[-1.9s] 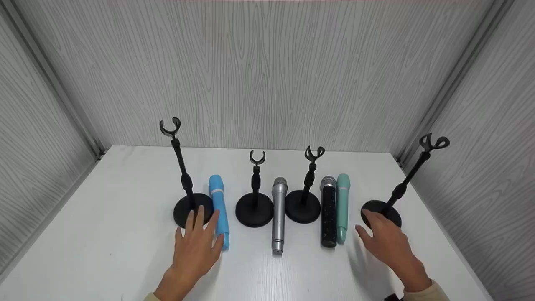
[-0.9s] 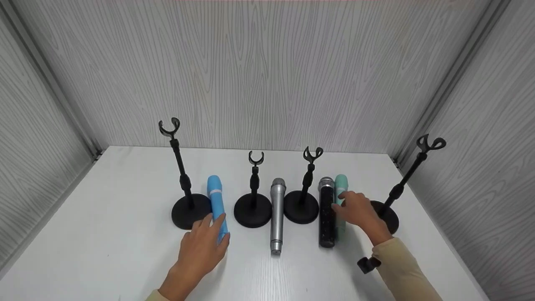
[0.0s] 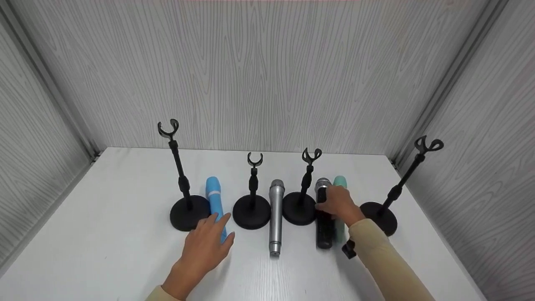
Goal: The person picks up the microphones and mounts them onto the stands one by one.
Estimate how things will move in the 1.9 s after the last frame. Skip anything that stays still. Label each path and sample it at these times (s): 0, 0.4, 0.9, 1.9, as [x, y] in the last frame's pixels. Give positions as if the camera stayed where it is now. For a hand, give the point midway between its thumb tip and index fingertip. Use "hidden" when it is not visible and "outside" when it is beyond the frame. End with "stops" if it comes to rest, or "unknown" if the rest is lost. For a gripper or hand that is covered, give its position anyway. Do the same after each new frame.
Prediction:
black microphone with silver mesh head: [324, 212] [323, 212] [326, 211] [344, 215]
left hand: [228, 221] [230, 219] [231, 218] [244, 213]
right hand: [318, 197] [316, 201] [319, 199] [335, 202]

